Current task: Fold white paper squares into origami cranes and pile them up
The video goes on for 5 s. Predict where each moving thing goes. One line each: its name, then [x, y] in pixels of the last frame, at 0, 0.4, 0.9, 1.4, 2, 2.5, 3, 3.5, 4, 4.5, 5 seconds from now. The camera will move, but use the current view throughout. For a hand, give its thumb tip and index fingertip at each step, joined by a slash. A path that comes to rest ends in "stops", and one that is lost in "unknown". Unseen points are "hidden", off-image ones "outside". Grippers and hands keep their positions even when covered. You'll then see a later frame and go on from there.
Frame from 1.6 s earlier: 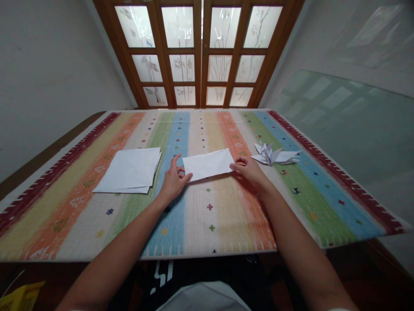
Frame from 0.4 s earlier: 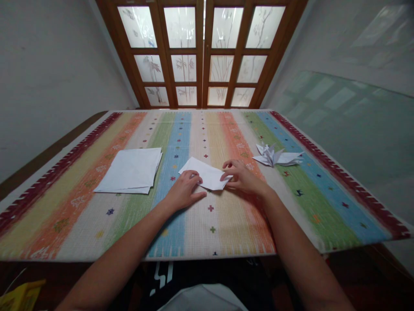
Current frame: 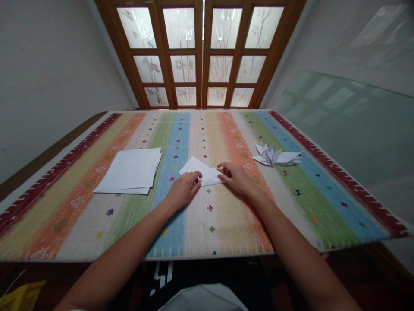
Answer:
white origami paper sheet: [203, 172] [203, 171] [203, 169] [206, 174] [200, 168] [207, 173] [209, 179] [208, 180] [205, 182] stops
left hand: [200, 183]/[202, 182] [200, 185]/[206, 184] [201, 180]/[201, 180] [199, 174]/[197, 171] [195, 173]/[197, 171] [200, 182]/[202, 175] [202, 185]/[205, 178] [201, 184]/[202, 178] [211, 188]/[205, 179] [210, 186]/[204, 174] [204, 184]/[203, 176]
right hand: [219, 176]/[216, 170] [216, 178]/[216, 177] [221, 166]/[212, 163] [220, 179]/[212, 176] [217, 177]/[215, 180] [215, 177]/[212, 172] [214, 181]/[209, 174] [209, 181]/[209, 178] [206, 184]/[209, 182] stops

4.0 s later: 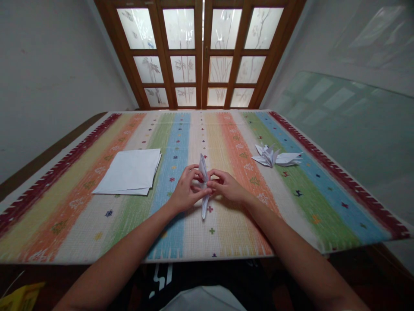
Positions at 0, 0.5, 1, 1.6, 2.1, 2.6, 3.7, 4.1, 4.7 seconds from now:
white origami paper sheet: [205, 183] [205, 183] [206, 185] [203, 183] [204, 185] [201, 189] [204, 180] [206, 175] [206, 180]
left hand: [211, 189]/[205, 180] [210, 187]/[204, 174] [204, 185]/[202, 177] [200, 182]/[202, 165] [196, 181]/[199, 169] [192, 184]/[200, 173] [192, 180]/[201, 173] [200, 181]/[201, 176] [197, 174]/[196, 170]
right hand: [206, 185]/[209, 183] [206, 183]/[208, 182] [205, 183]/[208, 181] [205, 184]/[200, 171] [212, 183]/[202, 174] [208, 185]/[199, 180] [215, 172]/[210, 173] [213, 178]/[212, 173] [213, 181]/[210, 167]

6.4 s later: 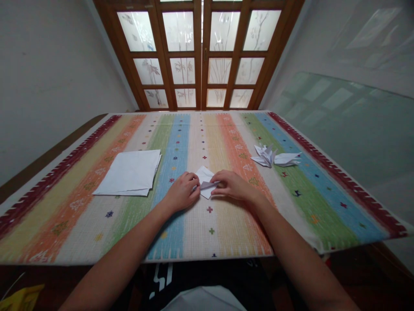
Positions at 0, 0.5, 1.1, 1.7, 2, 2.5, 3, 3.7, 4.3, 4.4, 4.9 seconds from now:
left hand: [199, 188]/[201, 191] [200, 187]/[197, 190] [199, 187]/[202, 182] [199, 186]/[202, 182] [199, 188]/[202, 184] [200, 191]/[199, 180] [197, 188]/[202, 185] [203, 198]/[197, 197] [199, 191]/[199, 191] [199, 191]/[200, 190] [199, 191]/[205, 181]
right hand: [211, 192]/[210, 188] [209, 185]/[207, 181] [212, 181]/[206, 169] [211, 181]/[208, 181] [210, 185]/[212, 184] [212, 190]/[208, 182] [213, 184]/[212, 190] [207, 193]/[209, 198] [213, 184]/[208, 174] [213, 185]/[207, 173] [211, 186]/[208, 185]

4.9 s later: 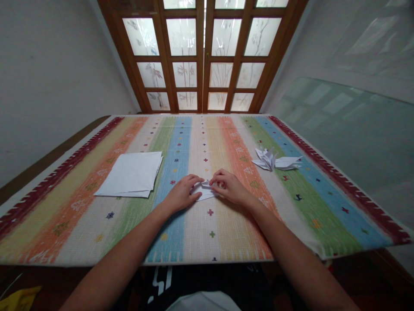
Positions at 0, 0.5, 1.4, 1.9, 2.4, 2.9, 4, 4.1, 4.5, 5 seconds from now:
left hand: [200, 193]/[206, 183] [200, 193]/[205, 189] [197, 195]/[205, 187] [203, 202]/[204, 189] [203, 203]/[207, 184] [206, 201]/[205, 176] [206, 198]/[205, 175] [206, 197]/[205, 175] [206, 196]/[205, 174] [201, 192]/[206, 176]
right hand: [212, 188]/[209, 187] [212, 192]/[207, 187] [216, 192]/[215, 193] [215, 189]/[214, 188] [216, 184]/[214, 183] [215, 172]/[214, 175] [211, 203]/[205, 199] [211, 201]/[207, 199] [208, 198]/[209, 196] [207, 190]/[207, 188]

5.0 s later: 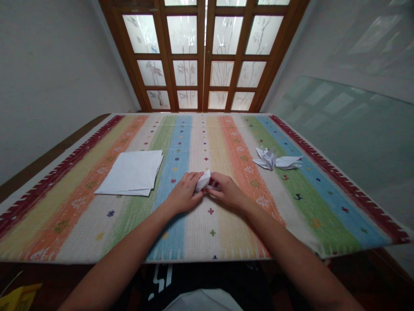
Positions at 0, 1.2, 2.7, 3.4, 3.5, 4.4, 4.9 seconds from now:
white origami paper sheet: [204, 181] [208, 189] [209, 193] [207, 195] [207, 195] [204, 187] [205, 187]
left hand: [201, 191]/[206, 174] [196, 186]/[205, 179] [199, 194]/[208, 181] [199, 196]/[205, 187] [199, 196]/[204, 187] [203, 184]/[205, 176] [195, 187]/[202, 184]
right hand: [207, 189]/[207, 187] [211, 182]/[211, 178] [213, 185]/[209, 187] [209, 197]/[205, 186] [208, 200]/[206, 186] [212, 191]/[202, 178] [212, 193]/[207, 189]

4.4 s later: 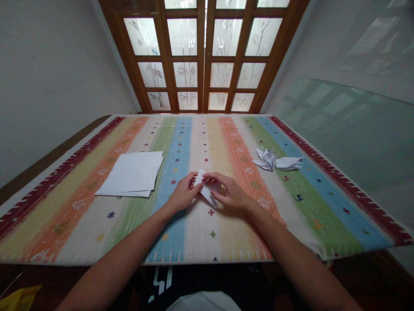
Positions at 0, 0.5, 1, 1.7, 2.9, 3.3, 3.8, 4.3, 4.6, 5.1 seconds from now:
left hand: [203, 185]/[205, 177] [195, 188]/[202, 185] [200, 193]/[200, 191] [196, 191]/[200, 188] [203, 192]/[202, 178] [207, 192]/[205, 178] [206, 188]/[206, 183] [201, 195]/[209, 180] [202, 196]/[210, 180] [200, 192]/[208, 178]
right hand: [212, 192]/[203, 179] [212, 194]/[208, 190] [211, 206]/[206, 191] [206, 190]/[215, 193] [211, 201]/[206, 190] [207, 192]/[210, 193] [207, 188]/[204, 183] [214, 184]/[216, 185] [213, 186]/[215, 186] [213, 188]/[206, 178]

